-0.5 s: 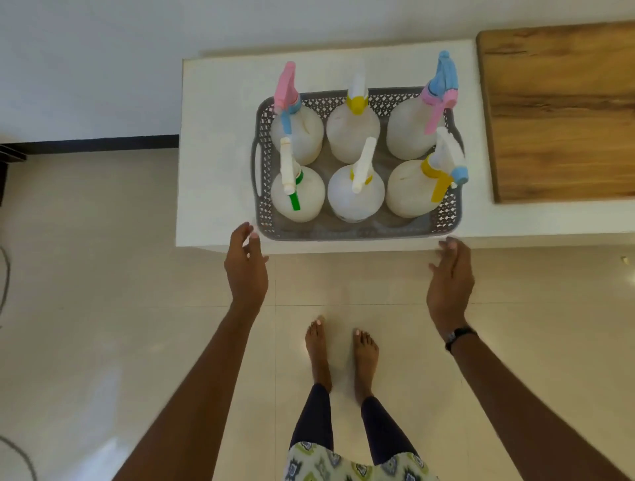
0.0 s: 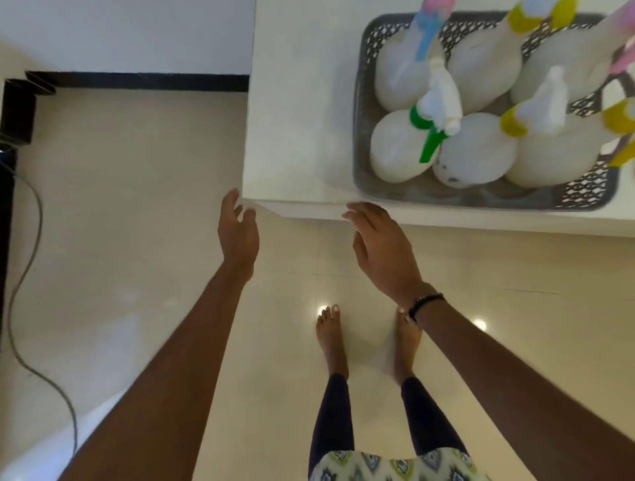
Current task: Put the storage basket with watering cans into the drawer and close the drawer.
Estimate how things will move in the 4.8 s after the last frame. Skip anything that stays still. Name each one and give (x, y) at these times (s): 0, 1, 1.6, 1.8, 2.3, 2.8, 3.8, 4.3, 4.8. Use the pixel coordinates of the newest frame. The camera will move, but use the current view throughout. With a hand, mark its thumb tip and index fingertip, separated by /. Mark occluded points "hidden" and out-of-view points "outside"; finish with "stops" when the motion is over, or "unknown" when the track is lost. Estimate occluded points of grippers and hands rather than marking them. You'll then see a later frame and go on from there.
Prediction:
gray basket with spray bottles: (491, 111) (491, 111) (491, 111) (491, 111) (491, 111) (491, 111) (487, 113) (479, 121) (492, 260)
white drawer: (446, 218) (411, 215) (412, 239) (417, 259) (410, 295) (408, 323) (402, 361) stops
left hand: (250, 212)/(240, 190) (218, 197)/(240, 190) (223, 232)/(240, 230) (266, 273)/(271, 249) (366, 324)/(370, 325) (369, 358)/(372, 350) (371, 125)/(377, 131) (361, 131)/(363, 123) (358, 266)/(366, 260)
right hand: (363, 235)/(349, 215) (340, 219)/(332, 187) (342, 247)/(337, 210) (378, 278)/(380, 249) (433, 333)/(420, 316) (433, 371)/(421, 359) outside/(631, 152) outside/(634, 132) outside

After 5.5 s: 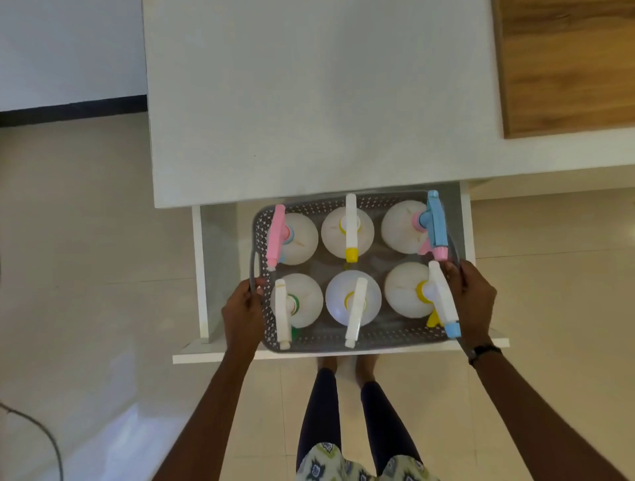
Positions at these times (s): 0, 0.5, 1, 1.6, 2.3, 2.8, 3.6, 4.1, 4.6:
gray basket with spray bottles: (354, 271) (343, 256) (338, 248) (331, 242) stops
white drawer: (341, 353) (341, 353) (341, 353) (341, 353) (341, 353) (343, 326) (338, 304) (334, 263) (329, 226)
left hand: (260, 289)/(265, 284) (270, 282)/(276, 274) (268, 273)/(274, 265) (267, 266)/(273, 261) (267, 265)/(263, 254) (312, 340)/(301, 310) (315, 319)/(304, 295) (313, 282)/(297, 253) (300, 241)/(286, 208)
right hand: (454, 264)/(447, 275) (422, 254)/(419, 261) (413, 248)/(408, 252) (404, 247)/(400, 251) (411, 251)/(415, 239) (383, 307)/(386, 284) (369, 293)/(368, 265) (362, 251)/(361, 224) (345, 218)/(356, 183)

